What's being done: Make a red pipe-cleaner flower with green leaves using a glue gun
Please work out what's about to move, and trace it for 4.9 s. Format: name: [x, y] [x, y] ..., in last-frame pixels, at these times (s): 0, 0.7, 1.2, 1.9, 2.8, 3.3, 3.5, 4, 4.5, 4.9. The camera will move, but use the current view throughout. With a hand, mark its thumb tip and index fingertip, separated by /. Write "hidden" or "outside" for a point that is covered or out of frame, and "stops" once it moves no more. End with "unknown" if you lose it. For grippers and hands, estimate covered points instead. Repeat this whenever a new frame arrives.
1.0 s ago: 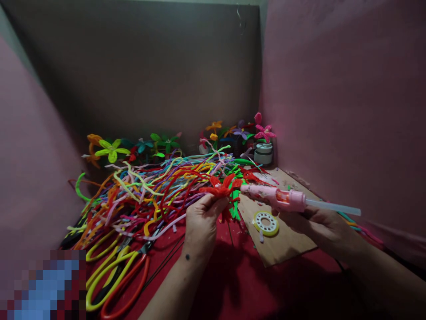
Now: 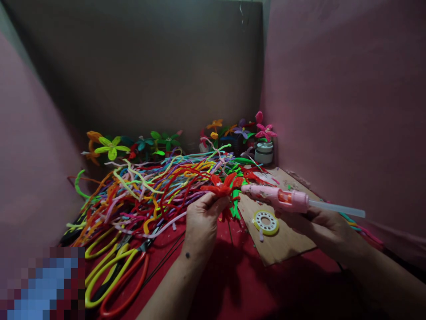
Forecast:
pink glue gun: [282, 198] [283, 200] [295, 199] [304, 199] [319, 203] stops
red pipe-cleaner flower: [222, 189] [222, 189] [214, 188] [213, 185] [229, 195] [238, 209] [240, 210] [228, 195] [234, 194] [238, 197]
red pipe-cleaner petal: hidden hidden hidden hidden [253, 184] [288, 211] [287, 212] [287, 202] [273, 207] [274, 207]
left hand: [230, 198]/[231, 200] [230, 197]/[231, 200] [224, 195]/[224, 194] [226, 193]/[223, 194] [236, 206]/[238, 203] [245, 213]/[250, 217] [245, 216]/[251, 218] [238, 208]/[243, 216] [238, 205]/[242, 211] [240, 208]/[241, 215]

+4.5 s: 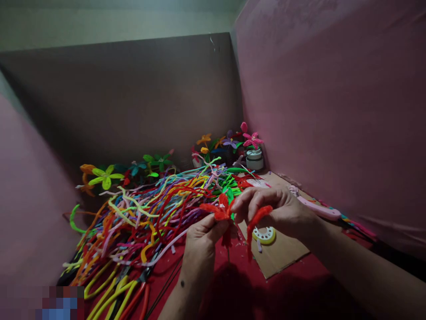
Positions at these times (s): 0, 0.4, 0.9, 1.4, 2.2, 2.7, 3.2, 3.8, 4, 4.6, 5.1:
red pipe-cleaner flower: [222, 212] [225, 214] [225, 212] [229, 212] [215, 207] [215, 209] [210, 208] [210, 204] [209, 204] [202, 203] [205, 204]
red pipe-cleaner petal: [255, 220] [256, 221] [244, 214] [243, 213] hidden hidden hidden hidden hidden hidden hidden
left hand: [229, 220]/[234, 226] [230, 223]/[233, 230] [230, 223]/[236, 227] [233, 223]/[240, 229] [226, 220]/[228, 215] [224, 222]/[231, 217] [221, 218]/[223, 211] [218, 214]/[218, 207] [218, 214]/[218, 206] [200, 215]/[203, 211] [209, 210]/[207, 213]
right hand: [253, 224]/[253, 223] [256, 226]/[254, 224] [244, 217]/[242, 214] [242, 213]/[240, 212] [242, 215]/[238, 207] [223, 230]/[221, 239] [219, 221]/[220, 232] [218, 219]/[219, 230] [221, 217]/[217, 230] [213, 213]/[204, 217] [216, 215]/[208, 214]

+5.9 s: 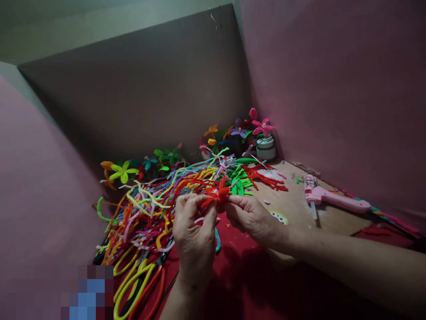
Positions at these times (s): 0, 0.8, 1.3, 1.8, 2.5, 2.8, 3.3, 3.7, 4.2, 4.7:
red pipe-cleaner flower: [218, 195] [222, 203] [224, 207] [218, 220] [222, 211] [223, 194] [220, 196] [220, 194] [220, 195] [219, 198]
left hand: [214, 203]/[214, 202] [218, 217]/[197, 199] [223, 217]/[222, 208] [210, 210]/[214, 216] [194, 199]/[208, 197] [215, 204]/[215, 203] [224, 210]/[224, 209] [225, 208]/[226, 202] [225, 208]/[224, 203] [217, 210]/[215, 207]
right hand: [221, 203]/[226, 216] [228, 208]/[232, 223] [227, 211]/[233, 225] [227, 224]/[239, 237] [224, 217]/[227, 235] [231, 204]/[227, 218] [226, 205]/[232, 216] [224, 203]/[229, 218] [227, 205]/[229, 223] [223, 208]/[225, 222]

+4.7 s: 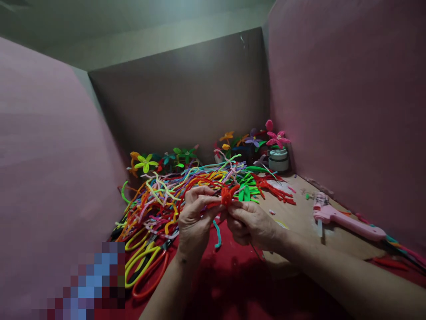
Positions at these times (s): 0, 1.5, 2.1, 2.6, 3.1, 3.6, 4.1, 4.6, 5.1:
red pipe-cleaner flower: [226, 196] [224, 203] [226, 215] [227, 226] [227, 231] [228, 236] [224, 215] [227, 209] [225, 205]
left hand: [223, 207]/[222, 203] [221, 214]/[226, 209] [208, 197]/[217, 198] [221, 207]/[220, 214] [219, 210]/[220, 217] [236, 213]/[232, 224] [223, 228]/[223, 251] [218, 226]/[209, 216] [214, 228]/[224, 217]
right hand: [228, 205]/[229, 219] [230, 209]/[235, 227] [227, 221]/[243, 243] [231, 231]/[241, 242] [234, 233]/[242, 248] [232, 242]/[240, 255] [231, 220]/[237, 232] [232, 214]/[241, 228] [230, 210]/[238, 226]

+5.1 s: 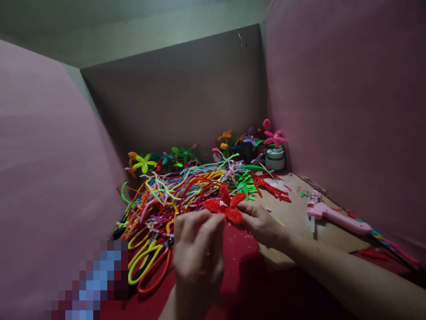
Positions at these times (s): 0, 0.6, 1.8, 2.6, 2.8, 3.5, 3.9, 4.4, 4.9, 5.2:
red pipe-cleaner flower: [225, 205] [234, 188] [231, 198] [234, 193] [235, 191] [236, 189] [220, 188] stops
yellow and white spool: [280, 222] [280, 222] [280, 222] [280, 222] [280, 222] [280, 222] [280, 222] [271, 227] [253, 207] [238, 210]
left hand: [215, 228]/[224, 218] [214, 210]/[213, 208] [238, 209]/[236, 211] [238, 202]/[239, 205] [237, 202]/[239, 206] [236, 199]/[237, 201] [226, 197]/[222, 198] [224, 199]/[221, 200] [224, 198]/[224, 198] [223, 198]/[223, 196]
right hand: [229, 210]/[237, 224] [237, 198]/[233, 203] unknown

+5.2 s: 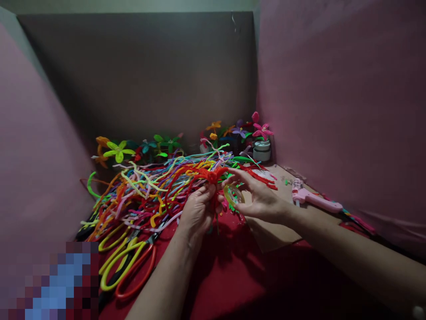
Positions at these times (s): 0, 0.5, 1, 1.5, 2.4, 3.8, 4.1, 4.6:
red pipe-cleaner flower: [210, 176] [209, 176] [214, 179] [216, 179] [232, 186] [234, 186] [236, 182] [238, 183]
yellow and white spool: [233, 196] [233, 196] [239, 197] [250, 199] [244, 204] [250, 206] [249, 206] [246, 203]
left hand: [217, 185]/[217, 183] [218, 186]/[216, 187] [222, 187]/[221, 189] [223, 190]/[223, 189] [236, 193]/[234, 198] [236, 199]/[233, 205] [236, 192]/[238, 205] [233, 202]/[237, 198]
right hand: [237, 202]/[226, 170] [236, 202]/[225, 171] [235, 198]/[229, 198] [234, 191]/[237, 196] [232, 194]/[226, 194] [241, 194]/[232, 198] [239, 191]/[234, 195] [238, 190]/[232, 189]

